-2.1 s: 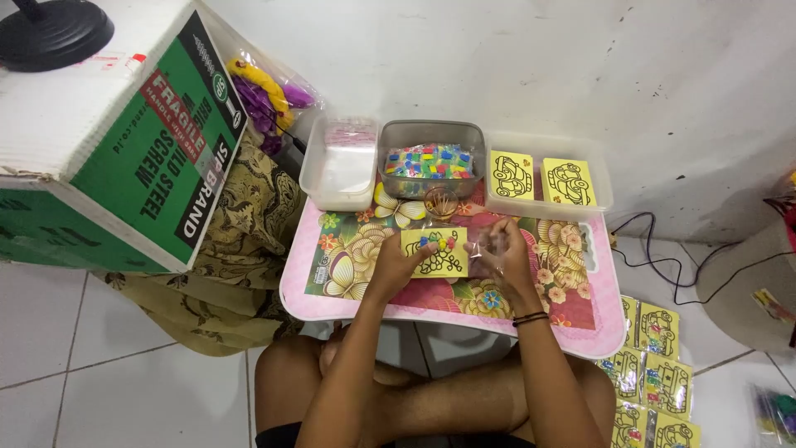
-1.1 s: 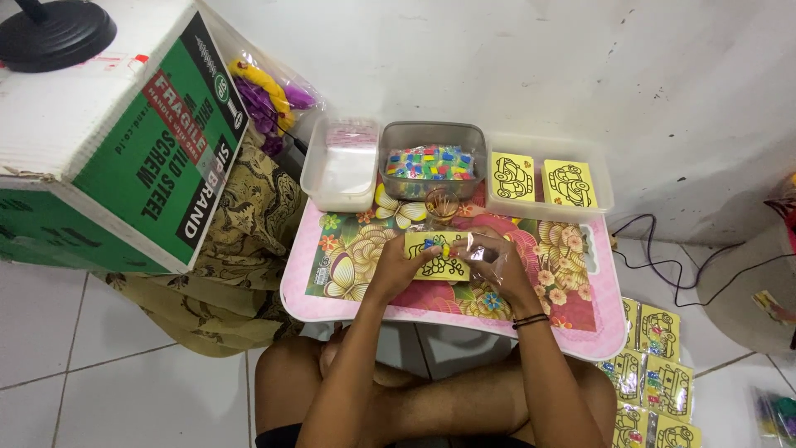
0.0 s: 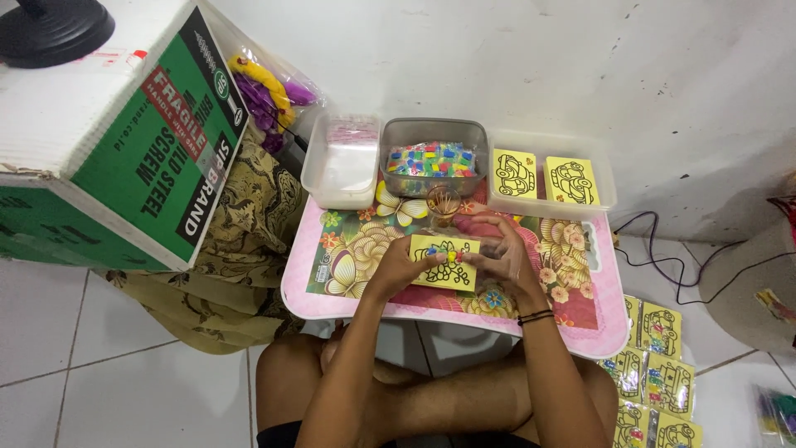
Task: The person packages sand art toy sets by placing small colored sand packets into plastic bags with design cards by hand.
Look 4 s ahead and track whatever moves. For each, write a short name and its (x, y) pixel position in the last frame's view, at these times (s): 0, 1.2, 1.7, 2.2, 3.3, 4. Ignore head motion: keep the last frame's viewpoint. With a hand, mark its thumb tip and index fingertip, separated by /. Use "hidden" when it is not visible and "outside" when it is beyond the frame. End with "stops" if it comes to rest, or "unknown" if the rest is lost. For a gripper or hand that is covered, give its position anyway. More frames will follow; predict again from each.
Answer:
yellow flower design card with sand packets: (444, 263) (446, 263) (440, 236) (451, 244) (445, 240) (442, 239)
clear plastic bag: (481, 259) (466, 261) (450, 228) (454, 233) (447, 229) (443, 228)
left hand: (445, 261)/(440, 253) (448, 258)/(443, 253) (434, 243)/(427, 226) (446, 262)/(442, 245) (446, 258)/(438, 229) (444, 256)/(436, 229)
right hand: (456, 255)/(470, 210) (464, 253)/(468, 248) (456, 269)/(458, 267) (466, 258)/(470, 264) (465, 262)/(469, 261) (468, 258)/(466, 247)

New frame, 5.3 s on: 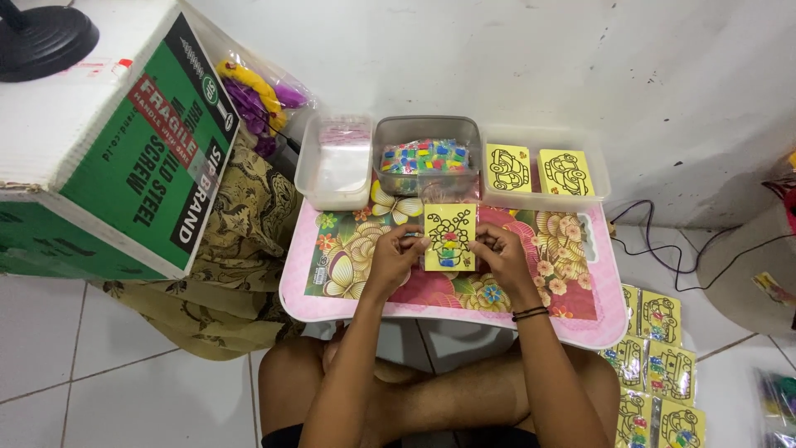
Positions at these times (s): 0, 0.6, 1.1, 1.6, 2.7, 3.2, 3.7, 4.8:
yellow flower design card with sand packets: (449, 238) (449, 238) (448, 239) (446, 239) (447, 265) (447, 262) (451, 267) (456, 265)
clear plastic bag: (449, 230) (449, 231) (448, 232) (446, 233) (447, 257) (447, 259) (451, 263) (456, 265)
left hand: (429, 241)/(428, 231) (426, 240)/(428, 232) (427, 239)/(429, 232) (422, 238)/(423, 229) (421, 236)/(418, 224) (425, 234)/(427, 224) (427, 235)/(428, 236) (451, 254)/(450, 236)
right hand: (470, 242)/(468, 241) (467, 244)/(470, 247) (462, 245)/(468, 251) (463, 248)/(465, 249) (471, 244)/(482, 206) (465, 242)/(465, 230) (470, 236)/(472, 233) (462, 253)/(462, 225)

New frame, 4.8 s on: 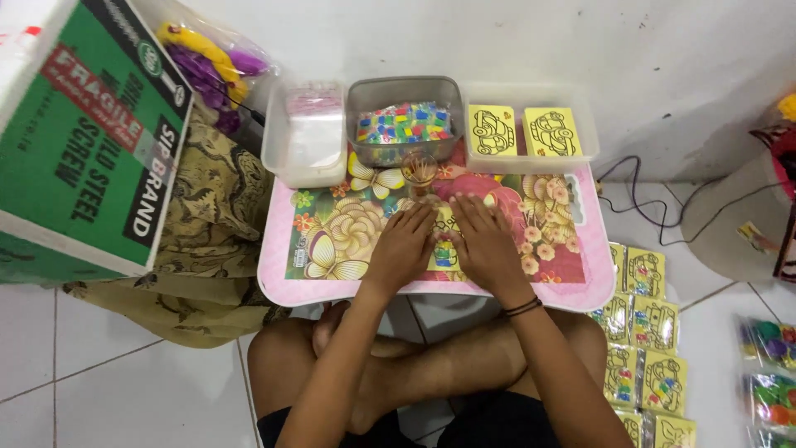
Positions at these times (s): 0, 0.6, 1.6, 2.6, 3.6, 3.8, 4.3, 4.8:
yellow flower design card with sand packets: (444, 243) (445, 240) (459, 243) (478, 242) (626, 248) (679, 272) (695, 296) (668, 265)
clear plastic bag: (444, 243) (445, 240) (459, 243) (478, 242) (626, 248) (679, 272) (695, 296) (668, 265)
left hand: (439, 232)/(437, 213) (443, 235)/(440, 213) (434, 213)/(428, 189) (452, 211)/(449, 193) (434, 210)/(438, 202) (434, 212)/(438, 207) (430, 214)/(434, 209) (423, 216)/(426, 211)
right hand: (450, 230)/(449, 200) (449, 235)/(449, 206) (476, 230)/(511, 181) (495, 226)/(517, 190) (640, 239)/(658, 235) (699, 267)/(716, 265) (715, 289)/(727, 292) (678, 263)/(689, 264)

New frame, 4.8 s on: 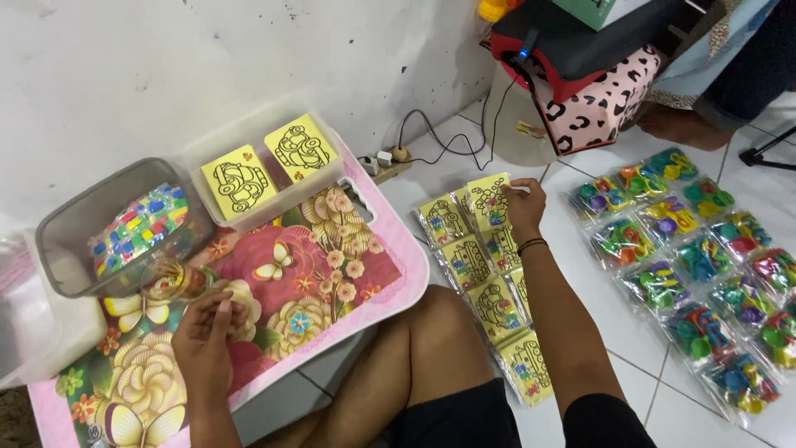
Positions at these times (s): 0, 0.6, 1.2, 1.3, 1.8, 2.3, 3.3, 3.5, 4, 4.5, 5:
yellow flower design card with sand packets: (490, 200) (475, 196) (474, 195) (476, 193) (478, 198) (467, 235) stops
clear plastic bag: (490, 200) (475, 196) (474, 195) (476, 193) (478, 198) (467, 235) stops
clear plastic bag: hidden hidden hidden hidden hidden hidden hidden hidden (50, 274) (70, 279) (239, 263)
left hand: (225, 306)/(228, 296) (220, 314)/(223, 305) (222, 310)/(226, 301) (225, 309)/(230, 301) (230, 307)/(234, 297) (230, 313)/(234, 301) (81, 310)/(79, 301) (37, 278)/(37, 271) (86, 291)/(93, 295) (51, 288)/(53, 266) (229, 315)/(236, 300)
right hand: (504, 189)/(511, 185) (489, 189)/(493, 182) (443, 216)/(460, 188) (443, 216)/(462, 187) (444, 220)/(463, 194) (444, 181)/(461, 157) (250, 255)/(277, 265) (264, 246)/(286, 257) (259, 244)/(282, 261) (267, 227)/(282, 252) (259, 265)/(260, 267)

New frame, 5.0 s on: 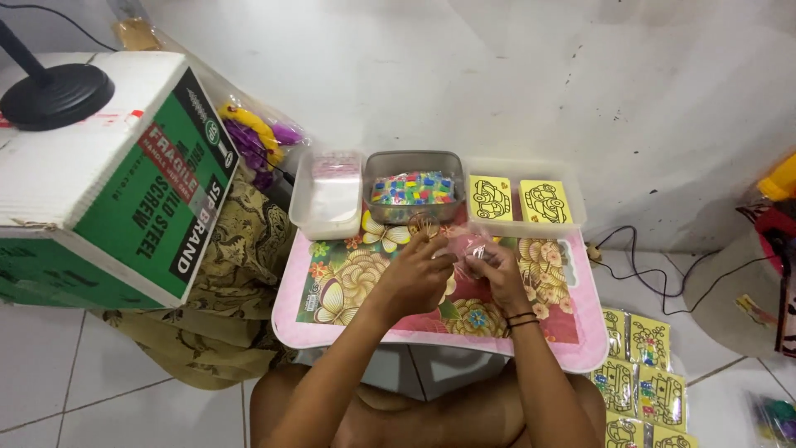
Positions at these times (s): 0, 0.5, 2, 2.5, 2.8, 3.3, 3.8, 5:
clear plastic bag: (463, 246) (443, 262) (446, 258) (452, 250) (448, 261) (445, 258) (447, 258) (446, 266)
left hand: (442, 275)/(450, 269) (421, 268)/(401, 243) (425, 264)/(427, 271) (422, 264)/(427, 265) (419, 263)/(424, 266) (416, 263)/(418, 274) (417, 263)/(419, 278) (420, 269)/(409, 296)
right hand: (468, 256)/(465, 258) (478, 249)/(474, 250) (466, 251)/(465, 255) (467, 251)/(466, 256) (480, 244)/(476, 250) (481, 245)/(479, 249) (484, 247)/(471, 253) (471, 265)/(449, 266)

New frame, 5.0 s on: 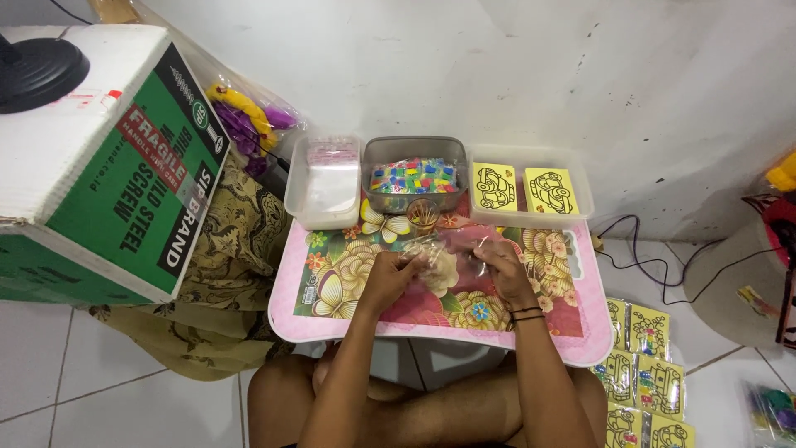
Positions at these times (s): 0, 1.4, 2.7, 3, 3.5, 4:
left hand: (426, 258)/(414, 286) (432, 252)/(413, 282) (434, 253)/(433, 261) (432, 257)/(430, 265) (422, 251)/(423, 255) (413, 244)/(419, 247)
right hand: (479, 254)/(455, 255) (509, 232)/(493, 236) (481, 241)/(496, 249) (480, 243)/(496, 252) (524, 226)/(513, 240) (547, 217)/(542, 226)

